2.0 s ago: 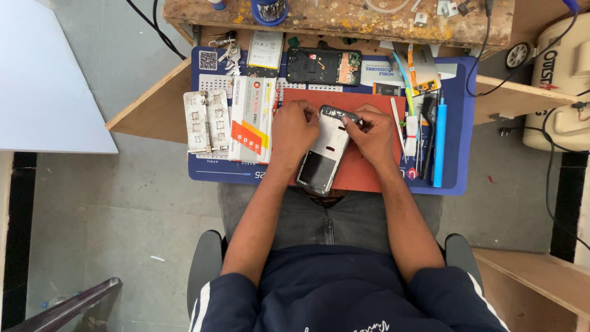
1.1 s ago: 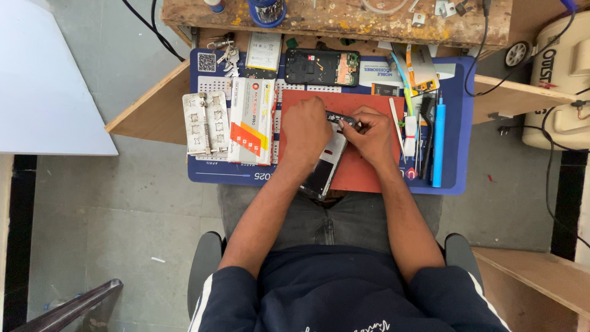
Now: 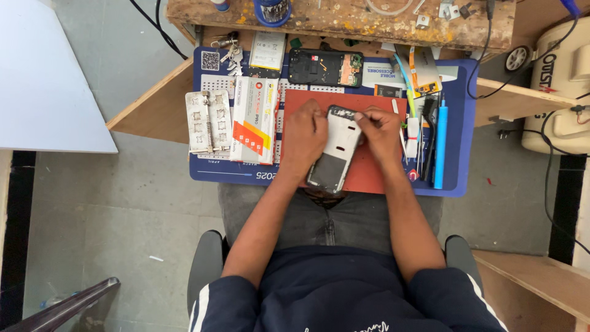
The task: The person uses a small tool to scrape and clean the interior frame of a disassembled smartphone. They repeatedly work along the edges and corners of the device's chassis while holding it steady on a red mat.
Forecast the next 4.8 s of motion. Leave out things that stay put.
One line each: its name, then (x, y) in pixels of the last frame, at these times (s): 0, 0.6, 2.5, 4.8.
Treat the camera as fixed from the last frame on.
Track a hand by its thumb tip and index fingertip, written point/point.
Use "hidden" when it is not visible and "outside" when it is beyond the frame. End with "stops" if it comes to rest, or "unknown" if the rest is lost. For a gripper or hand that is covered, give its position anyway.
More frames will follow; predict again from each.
left hand: (319, 111)/(319, 113) (337, 116)/(366, 117) (332, 115)/(363, 129) (333, 115)/(364, 131)
right hand: (357, 118)/(356, 125) (387, 97)/(382, 89) unknown

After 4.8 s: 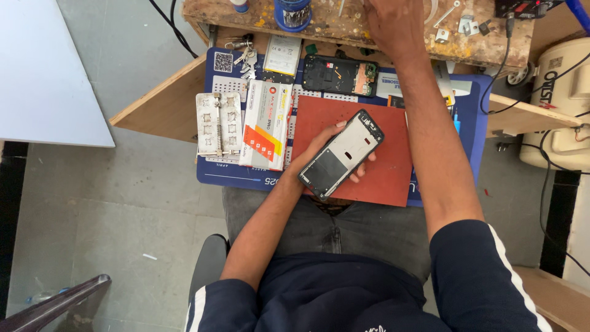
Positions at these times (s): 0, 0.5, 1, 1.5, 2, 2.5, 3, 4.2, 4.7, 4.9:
smartphone chassis frame: (341, 154) (342, 154) (339, 155) (334, 162) (336, 161) (337, 147) (334, 145) (326, 158) (328, 165) (327, 163)
small metal scraping blade: hidden hidden hidden (359, 133) (347, 135) hidden hidden hidden hidden hidden
left hand: (342, 122)/(371, 139) (342, 122)/(371, 138) (338, 118)/(371, 117) (330, 124)/(363, 135) (339, 123)/(364, 144) (342, 106)/(371, 132) (342, 104)/(369, 129) (332, 120)/(358, 145) (336, 125)/(359, 150) (337, 125)/(360, 146)

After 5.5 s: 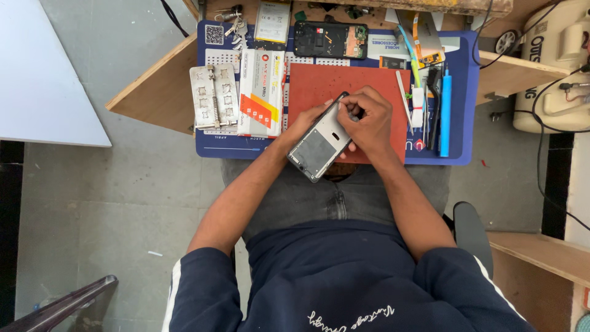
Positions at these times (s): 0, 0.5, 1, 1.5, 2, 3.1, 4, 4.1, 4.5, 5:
right hand: (340, 105)/(342, 100) (338, 107)/(341, 102) (338, 109)/(340, 105) (337, 109)/(340, 106) (339, 108)/(342, 104) (331, 114)/(335, 113) (343, 102)/(347, 101) (349, 99)/(350, 98) (341, 109)/(338, 98) (343, 101)/(341, 97)

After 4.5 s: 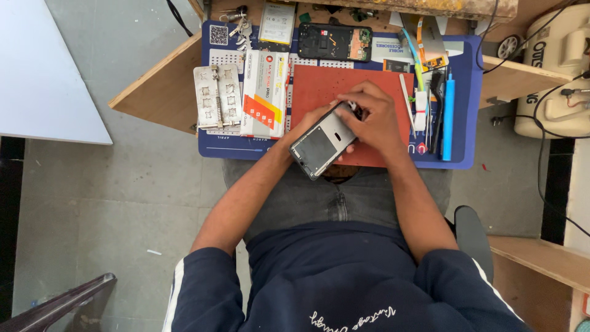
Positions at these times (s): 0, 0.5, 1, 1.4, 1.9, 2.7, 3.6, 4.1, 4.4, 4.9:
right hand: (344, 111)/(340, 100) (345, 103)/(343, 99) (347, 101)/(346, 98) (344, 103)/(342, 100) (345, 104)/(343, 100) (351, 98)/(350, 93) (350, 100)/(348, 94) (352, 102)/(350, 96) (348, 105)/(349, 100) (342, 109)/(346, 108)

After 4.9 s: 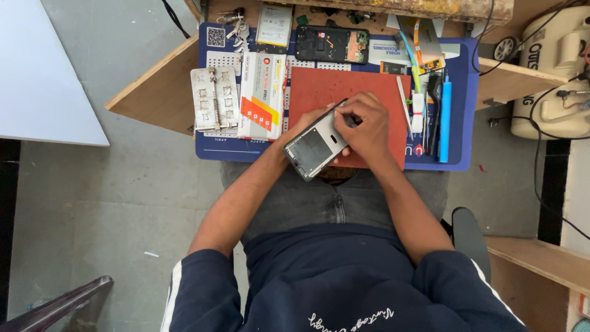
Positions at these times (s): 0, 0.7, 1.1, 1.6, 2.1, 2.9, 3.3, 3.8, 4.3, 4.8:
right hand: (340, 111)/(343, 109) (342, 107)/(345, 105) (345, 108)/(347, 105) (340, 110)/(343, 106) (340, 109)/(344, 108) (346, 106)/(350, 106) (346, 105)/(351, 106) (343, 109)/(347, 111) (353, 102)/(356, 101) (349, 107)/(348, 94)

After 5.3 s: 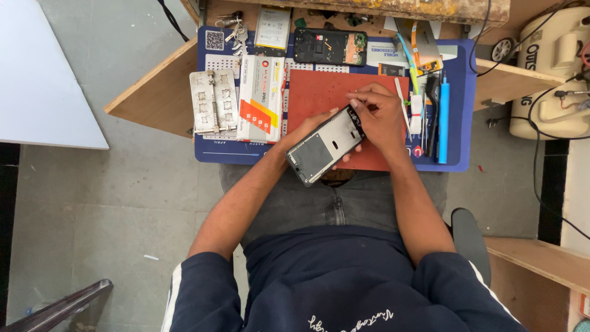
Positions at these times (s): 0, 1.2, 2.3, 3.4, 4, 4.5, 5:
right hand: (351, 104)/(347, 96) (351, 106)/(353, 105) (350, 108)/(348, 103) (351, 107)/(349, 101) (344, 112)/(344, 108) (342, 114)/(343, 110) (339, 115)/(341, 113)

